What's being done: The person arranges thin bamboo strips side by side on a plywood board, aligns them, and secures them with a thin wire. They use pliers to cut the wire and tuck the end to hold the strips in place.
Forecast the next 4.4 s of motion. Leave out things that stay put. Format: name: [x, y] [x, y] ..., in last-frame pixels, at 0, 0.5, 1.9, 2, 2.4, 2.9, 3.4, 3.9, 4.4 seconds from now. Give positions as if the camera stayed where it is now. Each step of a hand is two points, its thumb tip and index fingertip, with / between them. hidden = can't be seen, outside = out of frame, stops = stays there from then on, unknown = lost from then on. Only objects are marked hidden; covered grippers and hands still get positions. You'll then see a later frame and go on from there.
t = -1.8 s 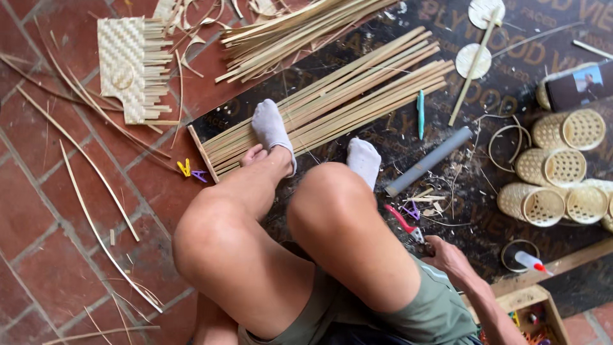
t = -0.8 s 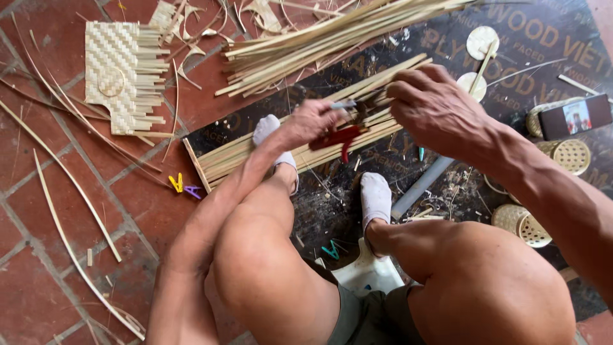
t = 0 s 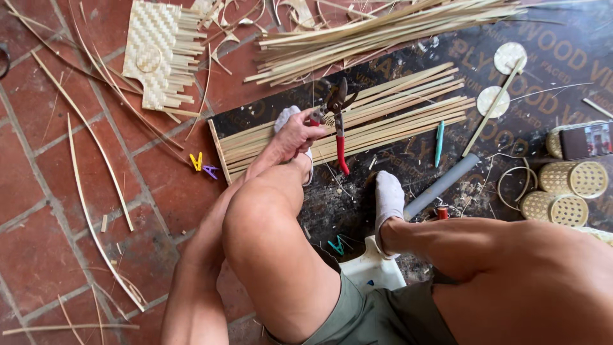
red-handled pruning shears: [335, 120] [324, 104] [367, 231] [368, 229] [400, 231] [391, 234] [381, 231] [367, 227] [367, 223]
left hand: [318, 120]/[317, 125] [311, 109]/[314, 116] [336, 164]/[339, 162] [336, 163]/[339, 161] [339, 161]/[342, 159] [346, 162]/[348, 161] [342, 164]/[345, 161] [338, 159]/[341, 157] [369, 167]/[369, 167]
right hand: [417, 253]/[422, 243] [395, 126]/[407, 91] [372, 220]/[350, 214] [372, 219]/[352, 213] [401, 226]/[414, 203] [393, 226]/[375, 219] [384, 228]/[372, 219] [376, 218]/[361, 217] [373, 207]/[356, 198]

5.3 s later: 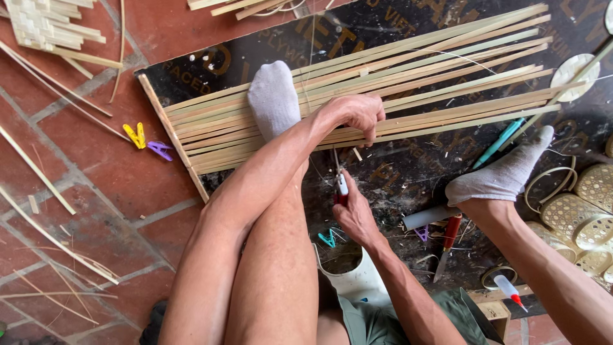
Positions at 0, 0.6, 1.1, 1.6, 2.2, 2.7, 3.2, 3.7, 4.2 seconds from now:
red-handled pruning shears: [341, 182] [346, 166] [346, 165] [347, 166] [346, 164] [346, 170] [346, 173] [343, 162] [342, 163]
small bunch of bamboo strips: [460, 117] [444, 121] [446, 115] [450, 117] [450, 113] [456, 84] [442, 61] [439, 60] [439, 56]
left hand: [367, 145]/[373, 137] [375, 141]/[375, 133] [383, 134]/[384, 130] [384, 135]/[387, 132] [384, 133]/[385, 131] [385, 129]/[386, 124] [384, 118]/[389, 115] stops
right hand: [339, 209]/[344, 171] [344, 189]/[349, 151] [343, 186]/[347, 149] [343, 188]/[347, 150] [336, 177]/[343, 153] [337, 178]/[345, 178] [339, 187]/[348, 166] [339, 171]/[350, 155] [336, 170]/[345, 157]

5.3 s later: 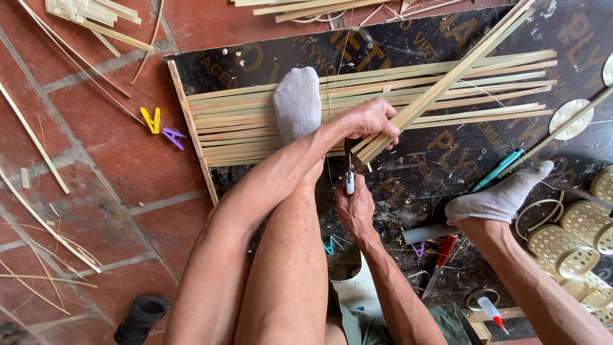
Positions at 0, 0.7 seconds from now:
red-handled pruning shears: [350, 179] [375, 181]
small bunch of bamboo strips: [446, 80] [131, 84]
left hand: [398, 134]/[402, 132] [163, 146]/[167, 141]
right hand: [341, 187]/[349, 181] [374, 188]/[360, 175]

